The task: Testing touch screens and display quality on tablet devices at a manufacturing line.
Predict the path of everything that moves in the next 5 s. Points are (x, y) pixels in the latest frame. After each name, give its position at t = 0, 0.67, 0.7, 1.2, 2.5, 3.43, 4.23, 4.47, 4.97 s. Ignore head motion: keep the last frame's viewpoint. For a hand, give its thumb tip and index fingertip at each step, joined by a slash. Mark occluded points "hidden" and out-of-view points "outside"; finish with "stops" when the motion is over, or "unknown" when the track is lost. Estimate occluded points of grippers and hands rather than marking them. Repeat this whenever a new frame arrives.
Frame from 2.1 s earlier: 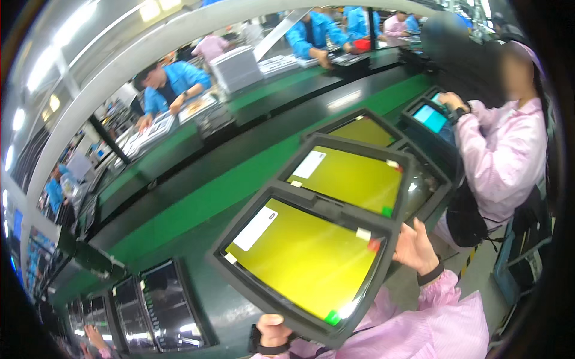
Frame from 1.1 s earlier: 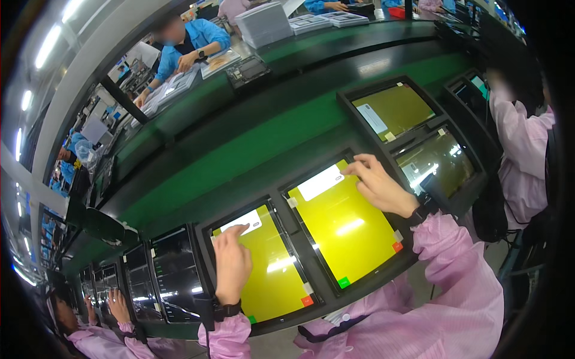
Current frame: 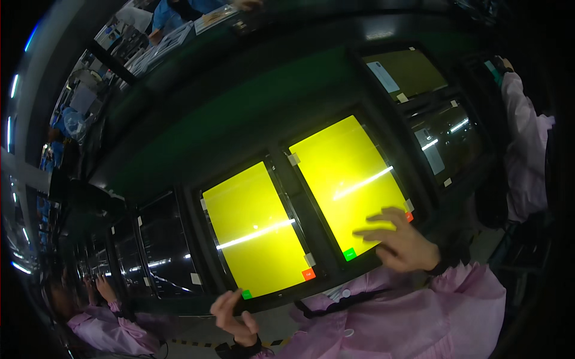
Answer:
left hand: (242, 305)/(229, 292) (215, 244)/(201, 220) (216, 243)/(202, 220) (277, 293)/(264, 268) (361, 274)/(370, 265) (280, 291)/(279, 285) (280, 296)/(285, 292) (276, 299)/(282, 295) (266, 305)/(279, 296)
right hand: (378, 252)/(361, 242) (357, 171)/(343, 151) (358, 171)/(345, 152) (375, 247)/(363, 224) (381, 250)/(373, 226) (394, 233)/(393, 227) (418, 172)/(422, 172) stops

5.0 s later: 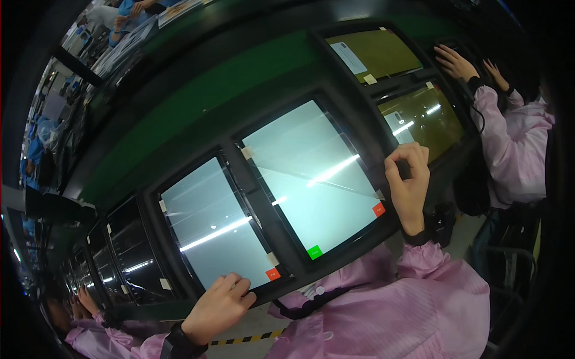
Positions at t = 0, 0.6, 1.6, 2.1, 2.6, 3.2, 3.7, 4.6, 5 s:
left hand: (238, 308)/(249, 299) (242, 306)/(246, 301) (253, 308)/(254, 307) (252, 313)/(242, 306) (204, 315)/(191, 306) (216, 321)/(212, 309) (171, 265)/(157, 247) (157, 245)/(144, 224) (168, 226)/(161, 203)
right hand: (388, 164)/(392, 161) (367, 190)/(369, 185) (256, 293)/(252, 288) (264, 239)/(263, 236) (266, 257)/(261, 253) (345, 256)/(331, 248) (328, 175)/(312, 155) (319, 150)/(296, 131) (272, 161)/(261, 149)

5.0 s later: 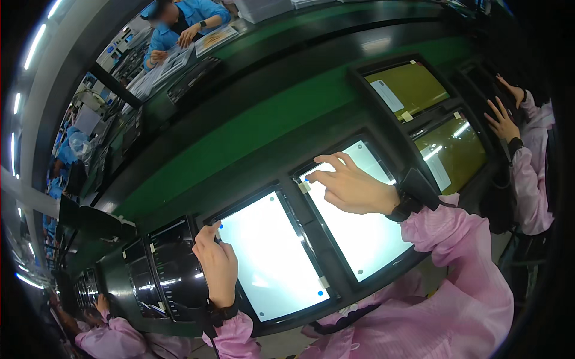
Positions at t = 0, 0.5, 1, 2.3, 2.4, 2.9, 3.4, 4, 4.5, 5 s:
left hand: (221, 247)/(216, 226) (228, 253)/(220, 234) (276, 297)/(273, 282) (253, 255)/(250, 229) (255, 235)/(252, 210) (259, 227)/(260, 203) (260, 288)/(263, 259) (260, 328)/(253, 313) outside unknown
right hand: (327, 191)/(317, 180) (334, 194)/(324, 184) (387, 224)/(371, 208) (403, 176)/(386, 155) (388, 163)/(372, 146) (380, 160)/(364, 145) (386, 225)/(372, 208) (380, 284)/(369, 273) (397, 249)/(381, 241) (294, 211)/(280, 199)

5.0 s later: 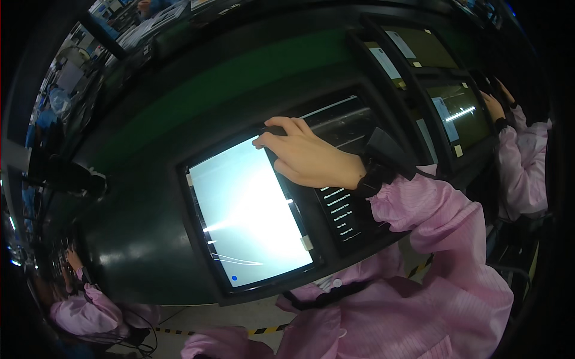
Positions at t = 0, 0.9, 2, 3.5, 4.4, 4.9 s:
right hand: (278, 160)/(264, 146) (270, 263)/(252, 251) (374, 167)/(356, 144) (364, 118)/(358, 105) (378, 124)/(370, 113) (419, 218)/(408, 199)

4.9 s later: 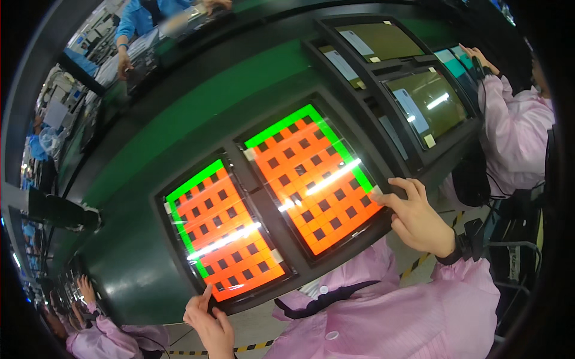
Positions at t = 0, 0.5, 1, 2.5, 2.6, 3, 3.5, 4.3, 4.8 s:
left hand: (217, 307)/(207, 297) (249, 319)/(233, 298) (238, 262)/(228, 234) (190, 244)/(177, 218) (192, 244)/(179, 218) (206, 256)/(194, 230) (218, 274)/(206, 249) (216, 305)/(208, 283) (201, 267)/(197, 238)
right hand: (397, 218)/(383, 200) (389, 247)/(371, 225) (327, 218)/(310, 193) (330, 155)/(322, 138) (326, 161)/(318, 146) (340, 173)/(330, 150) (346, 199)/(334, 177) (383, 212)/(365, 194) (363, 178)/(341, 156)

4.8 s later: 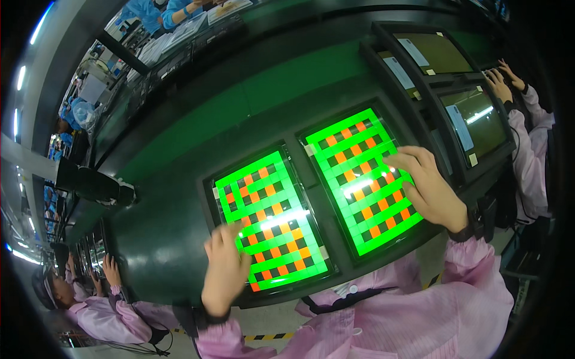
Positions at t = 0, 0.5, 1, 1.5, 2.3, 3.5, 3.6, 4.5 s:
black foam tray holding two tablets: (316, 202) (316, 202) (316, 202) (316, 202) (316, 202) (319, 205) (314, 204) (155, 243)
left hand: (239, 255)/(240, 227) (242, 248)/(235, 218) (270, 307)/(274, 276) (243, 231)/(234, 202) (284, 298)/(288, 270) (254, 308)/(253, 289) (251, 306)/(245, 289) (266, 275)/(241, 262)
right hand: (409, 186)/(393, 163) (377, 214)/(363, 192) (366, 150)/(349, 127) (421, 229)/(403, 210) (402, 187)/(385, 163) (440, 189)/(444, 162) (440, 183)/(442, 158) (254, 245)/(241, 223)

